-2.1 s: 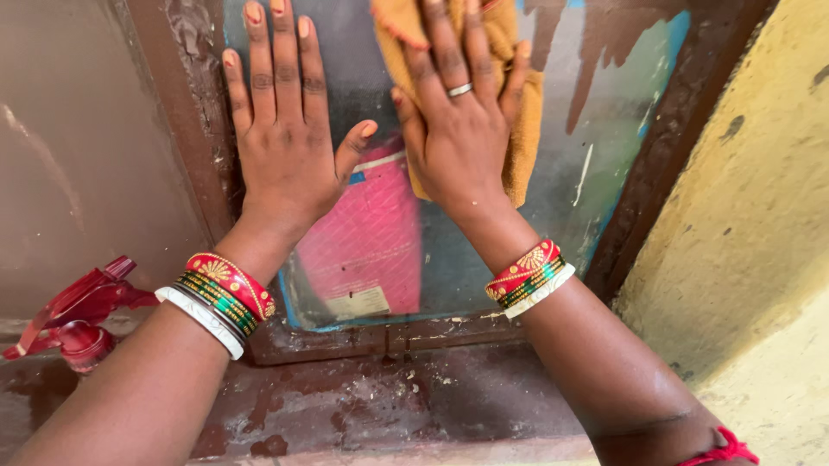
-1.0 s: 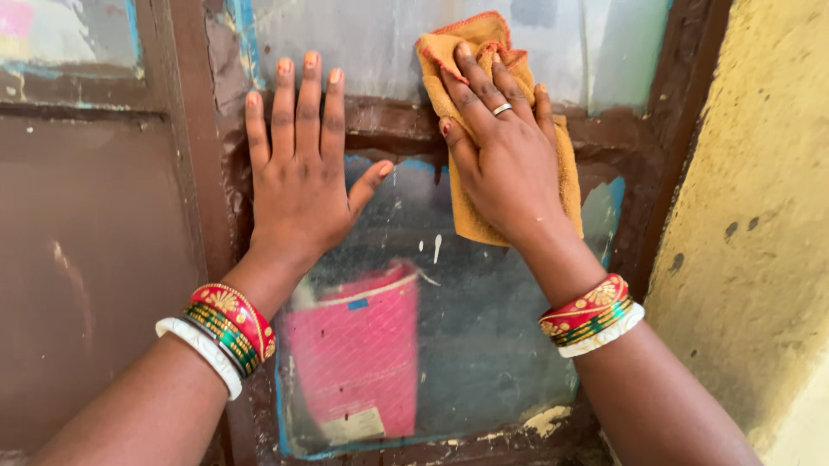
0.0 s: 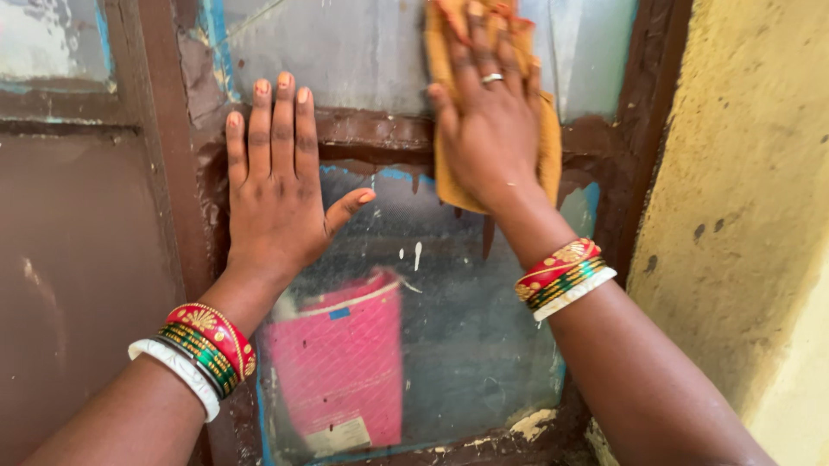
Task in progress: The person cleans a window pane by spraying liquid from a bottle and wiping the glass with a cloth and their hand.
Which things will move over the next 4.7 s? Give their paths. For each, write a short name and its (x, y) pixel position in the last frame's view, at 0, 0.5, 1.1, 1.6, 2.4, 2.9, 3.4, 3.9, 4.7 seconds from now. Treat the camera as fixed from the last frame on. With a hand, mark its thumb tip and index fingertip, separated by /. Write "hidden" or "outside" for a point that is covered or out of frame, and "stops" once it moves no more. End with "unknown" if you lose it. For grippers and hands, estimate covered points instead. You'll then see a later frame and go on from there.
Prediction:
orange cleaning cloth: (494, 98) (516, 114) (462, 199) (450, 296) (427, 342) (481, 341) (447, 351) (468, 341) (478, 347)
left hand: (373, 190)/(300, 94) (373, 193)/(293, 97) (370, 252)/(298, 164) (357, 330)/(305, 274) (348, 348)/(309, 293) (343, 369)/(307, 321) (338, 360)/(311, 320) (339, 357)/(312, 317) (339, 368)/(311, 326)
right hand: (440, 86)/(462, 25) (464, 108)/(477, 51) (412, 221)/(424, 180) (406, 305)/(425, 265) (391, 343)/(428, 305) (447, 336)/(484, 304) (411, 380)/(419, 335) (435, 353)/(460, 309) (444, 355)/(475, 319)

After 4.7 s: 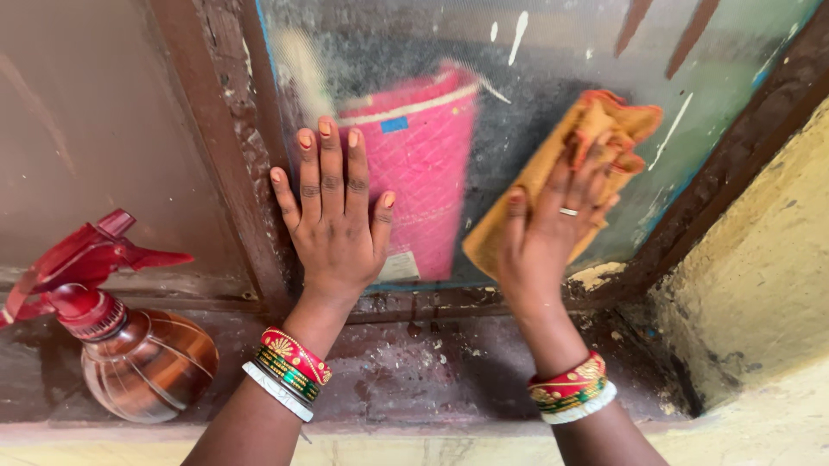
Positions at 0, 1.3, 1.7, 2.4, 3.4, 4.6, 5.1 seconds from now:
orange cleaning cloth: (566, 184) (604, 173) (471, 206) (484, 224) (547, 183) (465, 194) (590, 197)
right hand: (518, 191)/(569, 147) (549, 177)/(613, 126) (438, 240)/(440, 206) (441, 257)/(455, 221) (498, 207)/(530, 153) (432, 231)/(448, 181) (543, 201)/(605, 158)

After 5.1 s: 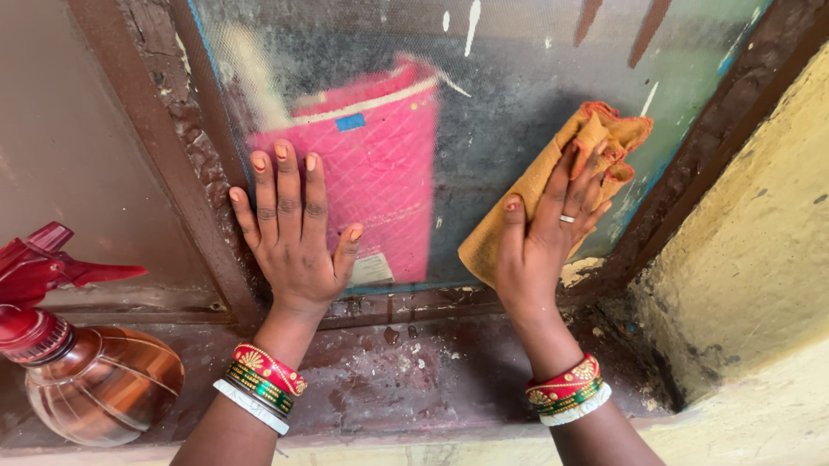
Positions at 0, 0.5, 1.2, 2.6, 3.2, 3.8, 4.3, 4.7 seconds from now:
orange cleaning cloth: (558, 192) (465, 215) (455, 167) (464, 161) (570, 149) (583, 176) (514, 192) (538, 190)
right hand: (511, 198)/(572, 151) (426, 247)/(428, 209) (416, 207)/(415, 169) (411, 186)/(433, 134) (504, 150)/(578, 104) (524, 176)/(584, 129) (460, 204)/(492, 157) (484, 189)/(540, 149)

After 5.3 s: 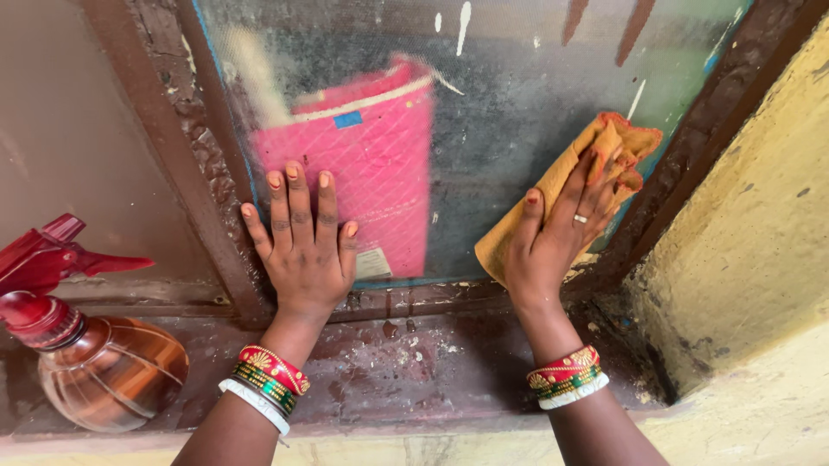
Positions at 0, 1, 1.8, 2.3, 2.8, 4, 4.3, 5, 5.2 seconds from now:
orange cleaning cloth: (570, 197) outside outside outside outside outside outside outside outside
left hand: (352, 221)/(324, 174) outside outside unknown
right hand: (526, 188)/(582, 152) outside outside unknown

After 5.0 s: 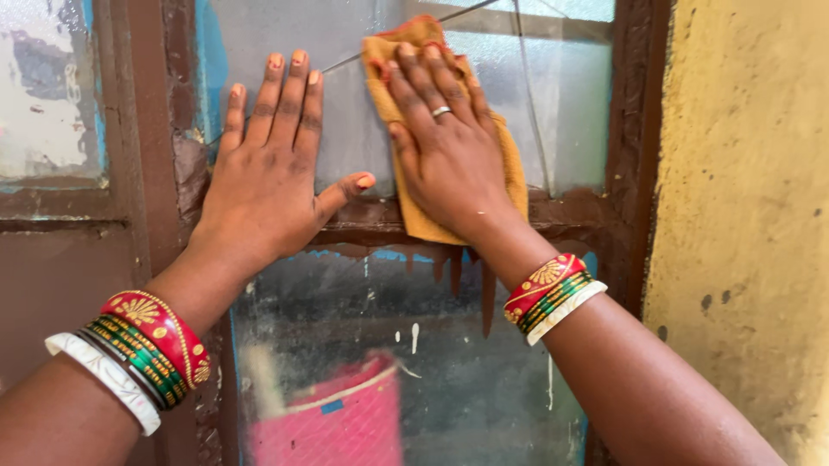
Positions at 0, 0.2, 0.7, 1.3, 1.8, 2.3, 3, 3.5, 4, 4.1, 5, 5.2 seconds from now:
orange cleaning cloth: (444, 132) (518, 127) (432, 153) (427, 150) (523, 153) (412, 180) (426, 255) (497, 324) (497, 380) (497, 389) (443, 432) (480, 427)
left hand: (369, 180)/(311, 71) (369, 178)/(308, 69) (363, 169)/(293, 67) (367, 168)/(292, 64) (368, 174)/(293, 68) (367, 176)/(288, 66) (382, 297)/(321, 192) (379, 380)/(310, 291) (360, 448)/(304, 376) (357, 441)/(302, 376) (356, 440)/(298, 382) (354, 446)/(301, 384)
right hand: (399, 126)/(395, 60) (471, 111)/(482, 49) (382, 151)/(380, 82) (375, 149)/(376, 75) (479, 143)/(499, 79) (370, 181)/(360, 111) (382, 271)/(393, 204) (457, 323)/(489, 270) (456, 385)/(475, 334) (461, 388)/(490, 341) (407, 444)/(432, 395) (444, 430)/(475, 384)

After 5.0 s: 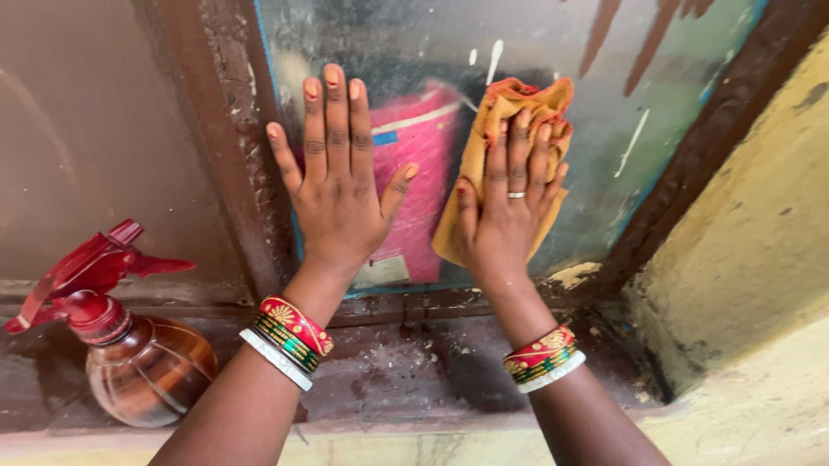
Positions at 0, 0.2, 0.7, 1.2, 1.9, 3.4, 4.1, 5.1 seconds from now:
orange cleaning cloth: (508, 170) (547, 171) (499, 200) (499, 191) (521, 201) (577, 200) (596, 209) (529, 155)
left hand: (416, 161)/(350, 89) (414, 166)/(353, 92) (413, 171)/(356, 100) (414, 191)/(360, 125) (398, 213)/(378, 162) (395, 212)/(375, 163) (394, 213)/(378, 164) (393, 207)/(349, 151)
right hand: (465, 179)/(502, 130) (505, 170)/(552, 126) (459, 208)/(486, 158) (453, 206)/(486, 155) (478, 201)/(518, 157) (544, 192)/(595, 157) (562, 200)/(611, 164) (488, 155)/(535, 106)

